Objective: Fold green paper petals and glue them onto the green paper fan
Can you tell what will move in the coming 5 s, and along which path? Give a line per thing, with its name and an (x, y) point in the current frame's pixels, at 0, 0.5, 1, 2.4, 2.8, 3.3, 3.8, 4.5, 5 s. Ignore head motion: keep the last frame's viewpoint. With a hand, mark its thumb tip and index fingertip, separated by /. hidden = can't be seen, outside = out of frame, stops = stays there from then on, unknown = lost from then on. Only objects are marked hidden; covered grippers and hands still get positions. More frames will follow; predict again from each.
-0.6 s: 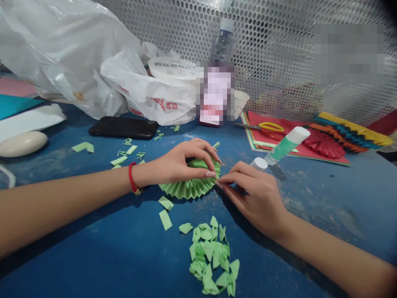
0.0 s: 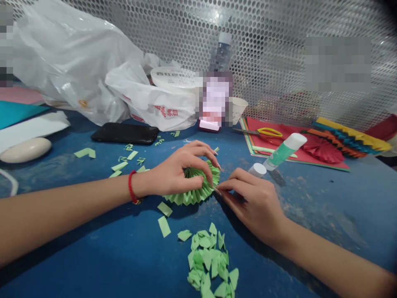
green pleated paper fan: (191, 182) (191, 182) (192, 184) (192, 183) (193, 184) (194, 182) (199, 182) (200, 182) (197, 184)
left hand: (204, 176)/(213, 186) (205, 174)/(213, 183) (206, 178)/(208, 182) (203, 179)/(216, 183) (204, 179)/(214, 185) (204, 181)/(211, 187) (206, 184)/(213, 188) (206, 183)/(212, 187) (201, 175)/(225, 165)
right hand: (220, 188)/(216, 191) (221, 187)/(218, 191) (222, 188)/(218, 191) (220, 189)/(215, 192) (221, 188)/(216, 192) (221, 189)/(217, 193) (221, 188)/(218, 191) (221, 188)/(217, 191) (227, 183)/(222, 158)

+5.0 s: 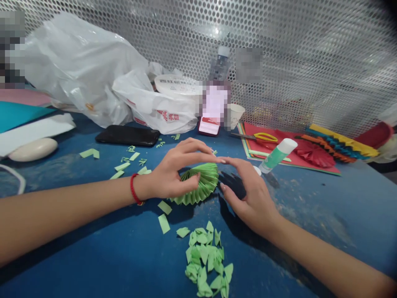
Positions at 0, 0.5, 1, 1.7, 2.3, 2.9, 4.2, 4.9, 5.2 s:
green pleated paper fan: (196, 183) (196, 185) (177, 200) (176, 188) (191, 159) (189, 152) (181, 156) stops
left hand: (200, 175)/(223, 165) (205, 180)/(230, 160) (206, 167)/(219, 151) (182, 127)/(206, 146) (203, 151)/(202, 149) (198, 142)/(195, 137) (195, 139)/(183, 133) (195, 141)/(182, 128) (194, 141)/(183, 130)
right hand: (225, 183)/(220, 160) (214, 189)/(217, 157) (198, 209)/(194, 202) (166, 196)/(182, 193) (191, 157)/(198, 156) (194, 156)/(200, 154) (211, 145)/(215, 144) (209, 157)/(202, 152) (209, 159)/(203, 154)

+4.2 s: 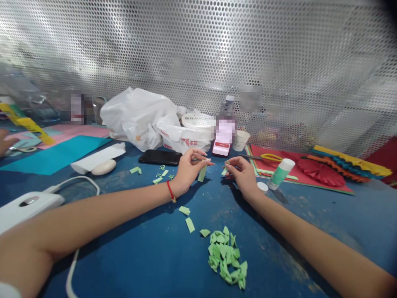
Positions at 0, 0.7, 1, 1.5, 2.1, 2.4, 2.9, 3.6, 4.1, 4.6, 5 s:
green pleated paper fan: (203, 172) (201, 174) (201, 174) (200, 175) (202, 175) (202, 176) (211, 173) (217, 170) (226, 160) (230, 154) (218, 157)
small green paper strip: (224, 172) (222, 177) (225, 174) hidden hidden hidden (227, 180) stops
left hand: (213, 159)/(203, 155) (212, 161)/(202, 151) (212, 161)/(203, 153) (211, 162)/(205, 154) (212, 163)/(207, 156) (216, 165)/(206, 162) (216, 160)/(213, 156) (221, 167)/(215, 153) (218, 163)/(211, 156) (214, 157)/(208, 153) (220, 163)/(214, 156)
right hand: (224, 163)/(227, 163) (223, 174)/(217, 170) (222, 176)/(217, 171) (221, 177)/(216, 174) (219, 179)/(215, 175) (219, 179)/(216, 177) (227, 162)/(223, 163) (215, 172)/(223, 157) (232, 156)/(239, 154) (233, 155)/(239, 158) (217, 170)/(221, 160)

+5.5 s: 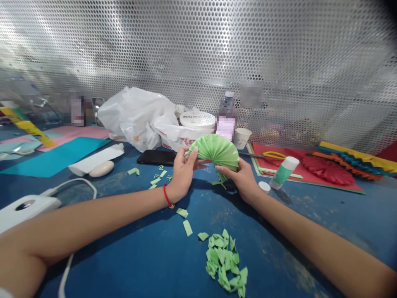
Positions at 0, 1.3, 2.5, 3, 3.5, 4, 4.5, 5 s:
green pleated paper fan: (215, 152) (220, 150) (211, 175) (213, 172) (207, 183) stops
left hand: (202, 148)/(196, 152) (218, 166)/(213, 164) (202, 155)/(198, 156) (205, 153)/(201, 155) (216, 160)/(212, 164) (216, 161)/(214, 165) (216, 165)/(213, 170) (214, 163)/(212, 170)
right hand: (216, 167)/(219, 158) (221, 162)/(231, 156) (204, 185)/(209, 169) (214, 169)/(213, 165) (226, 160)/(222, 167) (219, 162)/(220, 171) (222, 162)/(224, 171) (221, 163)/(221, 169)

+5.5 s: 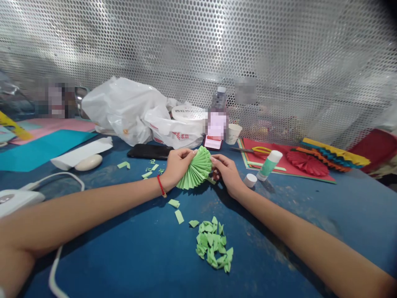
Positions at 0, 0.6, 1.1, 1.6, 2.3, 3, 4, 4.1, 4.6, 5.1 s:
left hand: (200, 152)/(198, 157) (197, 147)/(194, 154) (209, 158)/(205, 160) (207, 152)/(203, 157) (202, 148)/(199, 155) (208, 156)/(206, 151) (203, 151)/(199, 147) (205, 152)/(200, 148) (206, 155)/(204, 151) (206, 154)/(204, 151)
right hand: (209, 158)/(208, 161) (200, 168)/(204, 173) (205, 159)/(208, 168) (206, 160)/(210, 161) (202, 165)/(209, 168) (208, 162)/(210, 166) (206, 164)/(212, 173) (211, 159)/(218, 167) (212, 158)/(214, 159) (213, 159)/(216, 161)

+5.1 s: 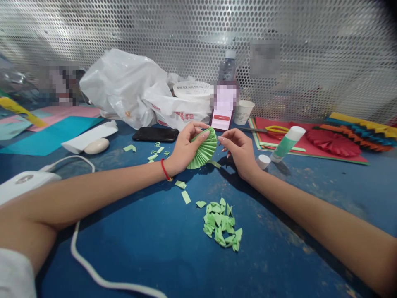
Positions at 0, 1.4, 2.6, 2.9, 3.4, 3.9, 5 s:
left hand: (211, 132)/(209, 129) (210, 131)/(205, 128) (209, 131)/(205, 130) (208, 128)/(205, 130) (207, 128)/(203, 134) (207, 127)/(203, 134) (215, 135)/(210, 141)
right hand: (219, 137)/(223, 141) (210, 146)/(213, 148) (210, 147)/(215, 146) (209, 148)/(216, 147) (205, 148)/(215, 150) (207, 148)/(216, 150) (216, 143)/(211, 142)

